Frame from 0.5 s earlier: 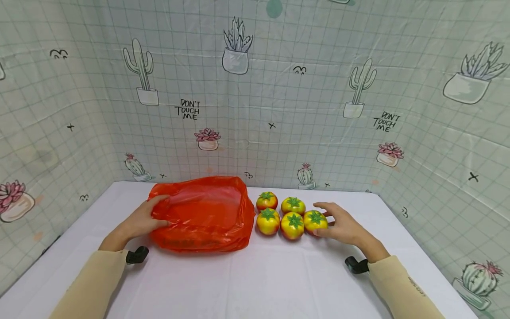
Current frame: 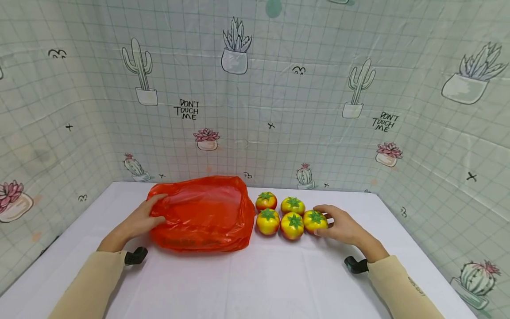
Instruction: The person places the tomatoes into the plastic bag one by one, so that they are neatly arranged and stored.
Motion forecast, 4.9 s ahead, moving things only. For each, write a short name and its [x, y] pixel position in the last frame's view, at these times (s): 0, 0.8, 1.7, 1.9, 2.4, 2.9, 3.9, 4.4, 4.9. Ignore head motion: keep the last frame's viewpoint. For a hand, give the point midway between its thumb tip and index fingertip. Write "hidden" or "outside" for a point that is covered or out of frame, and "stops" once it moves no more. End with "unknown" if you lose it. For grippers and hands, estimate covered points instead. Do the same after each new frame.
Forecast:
yellow-red tomato: [315, 222] [317, 220] [313, 214] [309, 215] [295, 213] [268, 210] [216, 203] [199, 200] [189, 197]
right hand: [315, 219] [318, 216] [314, 210] [311, 211] [296, 211] [269, 207] [217, 201] [201, 198] [192, 197]

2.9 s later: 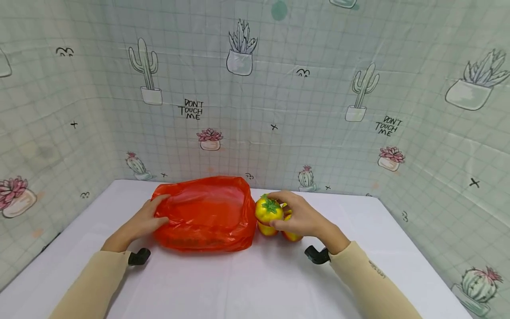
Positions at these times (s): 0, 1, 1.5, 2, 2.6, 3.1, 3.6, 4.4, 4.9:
yellow-red tomato: [269, 211] [218, 203] [201, 199] [191, 197] [190, 199] [189, 203] [188, 204] stops
right hand: [270, 209] [219, 201] [203, 198] [194, 197] [192, 197] [191, 201] [189, 201] [190, 199] [189, 194]

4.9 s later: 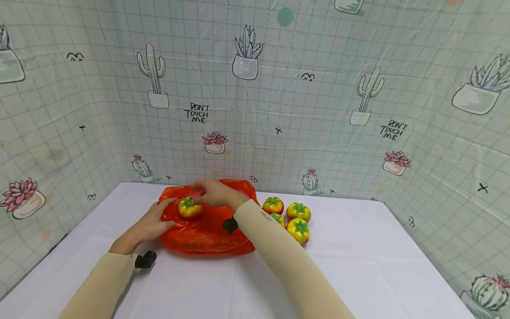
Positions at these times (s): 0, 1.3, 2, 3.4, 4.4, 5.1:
right hand: [194, 197] [207, 207] [239, 214] [284, 219] [293, 223] [293, 227]

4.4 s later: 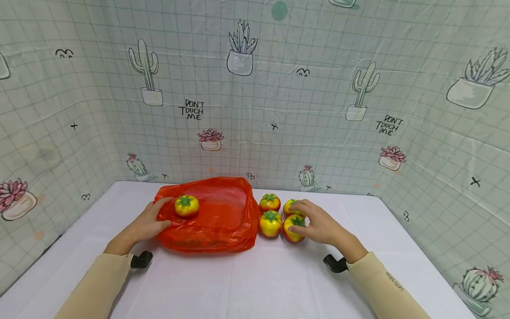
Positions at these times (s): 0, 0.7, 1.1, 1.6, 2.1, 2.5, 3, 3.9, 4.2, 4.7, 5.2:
yellow-red tomato: [295, 228] [295, 228] [295, 228] [296, 227] [296, 228] [297, 227] [299, 222] [297, 217] [293, 215] [279, 207] [264, 203]
right hand: [290, 219] [290, 223] [291, 225] [293, 225] [292, 225] [293, 223] [297, 219] [296, 215] [292, 214] [276, 206] [261, 202]

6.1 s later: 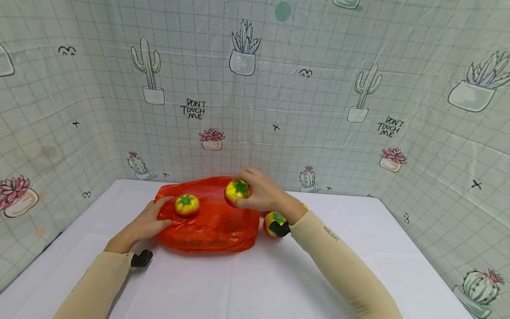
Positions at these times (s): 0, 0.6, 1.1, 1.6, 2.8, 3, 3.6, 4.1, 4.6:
yellow-red tomato: [237, 192] [218, 188] [208, 189] [213, 197] [211, 203] stops
right hand: [236, 192] [216, 186] [207, 188] [211, 196] [210, 201] [210, 201] [208, 198] stops

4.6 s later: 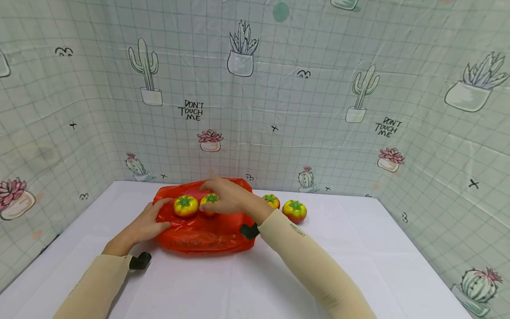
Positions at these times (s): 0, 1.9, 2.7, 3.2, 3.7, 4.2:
right hand: [204, 199] [248, 222] [267, 211] [282, 204] [289, 203] [293, 205]

